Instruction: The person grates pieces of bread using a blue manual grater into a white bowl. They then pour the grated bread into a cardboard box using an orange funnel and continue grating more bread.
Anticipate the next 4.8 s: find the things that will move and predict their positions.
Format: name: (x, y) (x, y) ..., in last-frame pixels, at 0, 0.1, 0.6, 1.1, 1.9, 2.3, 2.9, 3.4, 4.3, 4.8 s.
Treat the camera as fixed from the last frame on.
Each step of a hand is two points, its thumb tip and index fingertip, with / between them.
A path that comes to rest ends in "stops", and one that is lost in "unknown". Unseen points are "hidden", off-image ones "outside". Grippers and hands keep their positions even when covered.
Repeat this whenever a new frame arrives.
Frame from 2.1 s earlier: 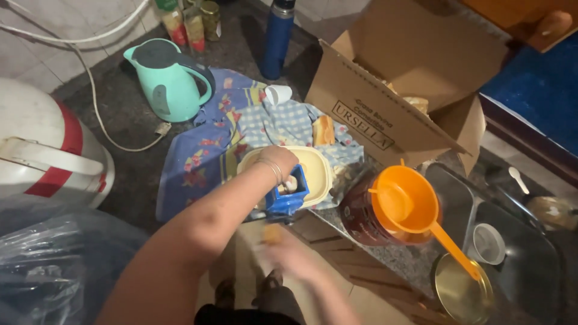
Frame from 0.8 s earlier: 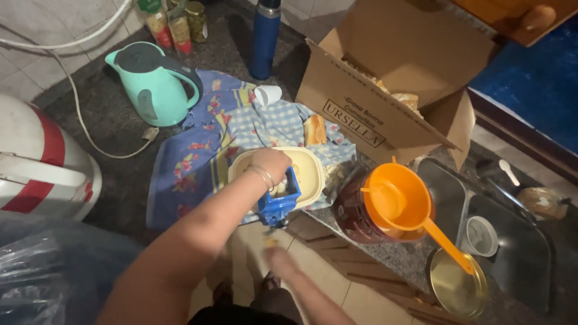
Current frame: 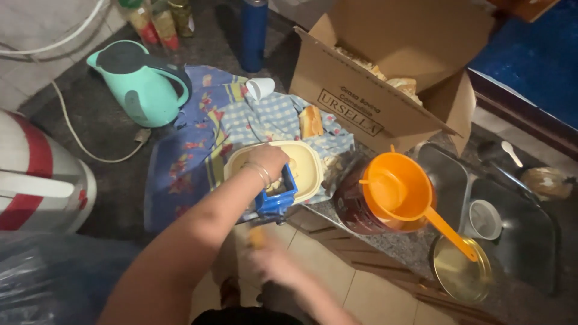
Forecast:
blue grater's crank with wooden handle: (256, 237) (312, 217) (304, 223) (306, 222) (306, 223) (302, 226) (237, 250) (309, 223) (242, 248) (237, 251)
small crusty bread piece: hidden hidden (285, 163) (289, 144) (282, 172) (280, 176) (278, 174) (275, 174) stops
left hand: (274, 167)/(280, 170) (277, 167)/(280, 169) (285, 164)/(279, 158) (282, 154)/(289, 138) (278, 191)/(290, 154) (282, 188)/(283, 164) (283, 184)/(275, 169) (281, 186)/(274, 164) (284, 183)/(271, 168) (284, 180)/(271, 164)
right hand: (250, 251)/(253, 245) (300, 230)/(298, 216) (298, 228)/(300, 224) (299, 224)/(301, 225) (300, 229)/(301, 228) (298, 231)/(301, 229) (234, 262)/(236, 252) (309, 238)/(306, 229) (238, 257)/(238, 247) (238, 260)/(238, 257)

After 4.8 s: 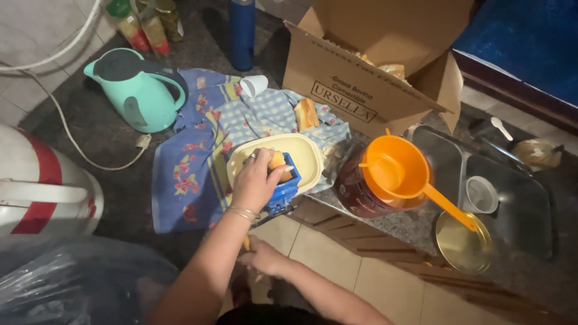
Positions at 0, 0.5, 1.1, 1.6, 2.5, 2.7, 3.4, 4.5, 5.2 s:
blue grater's crank with wooden handle: (247, 243) (248, 240) (275, 224) (274, 226) (269, 234) (257, 231) (335, 198) (319, 211) (303, 225)
left hand: (287, 167)/(273, 154) (290, 166)/(276, 155) (285, 175)/(284, 145) (287, 171)/(281, 154) (282, 170)/(276, 154) stops
right hand: (249, 251)/(249, 248) (252, 255)/(248, 251) (273, 234)/(275, 231) (271, 238)/(276, 229) (268, 242)/(271, 238) (256, 250)/(253, 242) (328, 209)/(328, 196) (317, 216)/(320, 206) (292, 232)/(306, 221)

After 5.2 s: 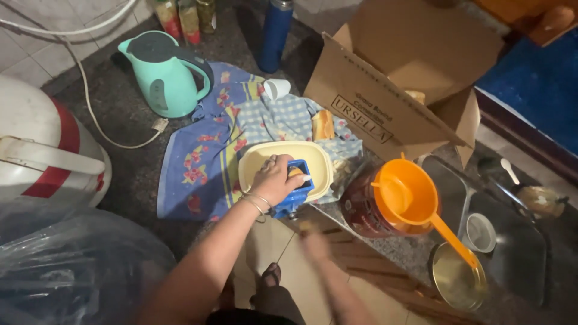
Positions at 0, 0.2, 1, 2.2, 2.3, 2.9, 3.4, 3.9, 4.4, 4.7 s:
blue grater's crank with wooden handle: (304, 233) (260, 236) (323, 218) (324, 218) (300, 224) (338, 211) (337, 212) (305, 223) (279, 230) (305, 227)
left hand: (306, 177)/(292, 160) (303, 177)/(290, 160) (301, 176)/(290, 161) (299, 185)/(292, 162) (298, 186)/(291, 163) (290, 185)/(288, 162) (292, 184)/(290, 163) (292, 186)/(291, 164) (290, 181)/(290, 162) (291, 179)/(292, 159)
right hand: (292, 238)/(308, 230) (256, 248)/(253, 237) (316, 227)/(314, 210) (322, 225)/(325, 217) (301, 234)/(300, 229) (327, 220)/(328, 209) (329, 219)/(329, 205) (293, 236)/(294, 227) (267, 244)/(266, 240) (300, 239)/(306, 235)

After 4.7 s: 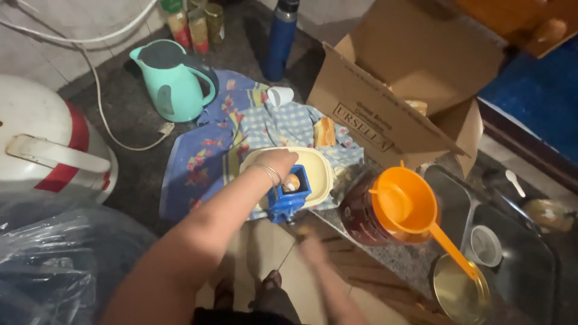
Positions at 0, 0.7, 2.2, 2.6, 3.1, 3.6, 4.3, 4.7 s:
blue grater's crank with wooden handle: (303, 232) (255, 240) (301, 226) (245, 243) (255, 243) (250, 243) (301, 226) (243, 247)
left hand: (291, 182)/(293, 164) (285, 169)/(292, 169) (292, 164)/(293, 168) (294, 164)/(296, 168) (289, 165)/(293, 170) (286, 165)/(292, 173) (286, 168)/(291, 171) (285, 173)/(290, 173)
right hand: (299, 244)/(305, 241) (254, 251)/(253, 252) (295, 236)/(294, 226) (248, 260)/(247, 261) (261, 255)/(263, 249) (257, 257)/(256, 255) (291, 241)/(290, 230) (244, 259)/(242, 250)

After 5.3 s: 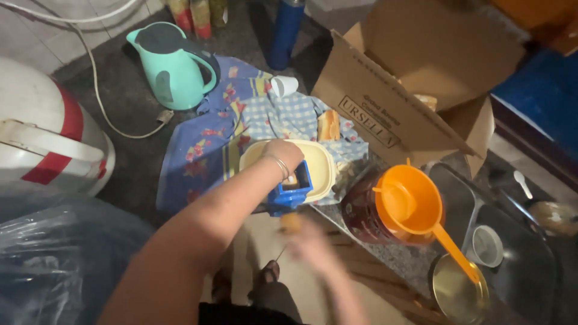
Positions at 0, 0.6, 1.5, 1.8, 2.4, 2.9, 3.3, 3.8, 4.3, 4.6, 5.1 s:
blue grater's crank with wooden handle: (290, 223) (253, 234) (305, 230) stops
large crusty bread chunk: (329, 125) (329, 125) (329, 125) (326, 117) (306, 115) (265, 123) (256, 125) (250, 127) (261, 128) stops
kitchen knife: hidden hidden (323, 210) (323, 210) (323, 210) (323, 210) (323, 210) (323, 210) (333, 176) (327, 147) (269, 108)
left hand: (288, 169)/(291, 168) (292, 173)/(291, 161) (286, 159)/(281, 153) (288, 160)/(282, 158) (284, 157)/(276, 145) (272, 126)/(255, 121) (260, 122)/(243, 119) (254, 122)/(225, 114) (259, 127)/(247, 109) (258, 128)/(249, 112) (256, 127)/(247, 114)
right hand: (283, 254)/(277, 235) (250, 246)/(252, 232) (330, 156)/(333, 154) (314, 128)/(339, 123) (321, 107)/(306, 114) (319, 152)/(319, 149) (324, 222)/(325, 213) (327, 189)/(334, 178) (339, 191)/(335, 194) (330, 166)/(332, 166) (279, 118)/(275, 116)

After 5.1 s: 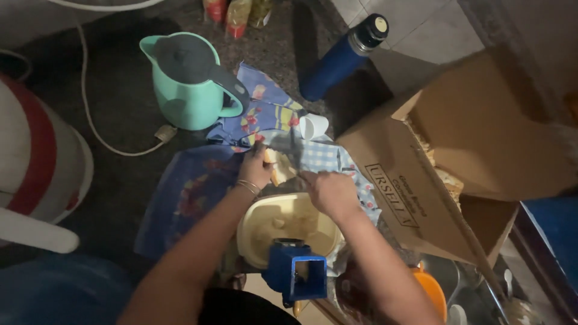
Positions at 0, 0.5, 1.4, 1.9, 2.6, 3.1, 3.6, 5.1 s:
blue grater's crank with wooden handle: (296, 310) (296, 310) (296, 310) (300, 299) (249, 318) (277, 295) (320, 303) (249, 308)
large crusty bread chunk: (279, 167) (274, 168) (331, 268) (331, 311) (304, 282) (303, 285) (302, 274) (303, 276)
kitchen knife: (301, 173) (296, 176) (332, 297) (332, 297) hidden hidden hidden hidden
left hand: (271, 164)/(265, 146) (269, 163)/(267, 146) (320, 268)/(324, 227) (313, 304)/(330, 296) (305, 273)/(296, 239) (308, 276)/(300, 246) (305, 266)/(297, 240) (303, 269)/(295, 244)
right hand: (308, 188)/(303, 179) (300, 189)/(294, 177) (357, 262)/(359, 243) (293, 301)/(305, 280) outside/(241, 318) (280, 302)/(280, 292) (312, 307)/(315, 296) outside/(239, 313)

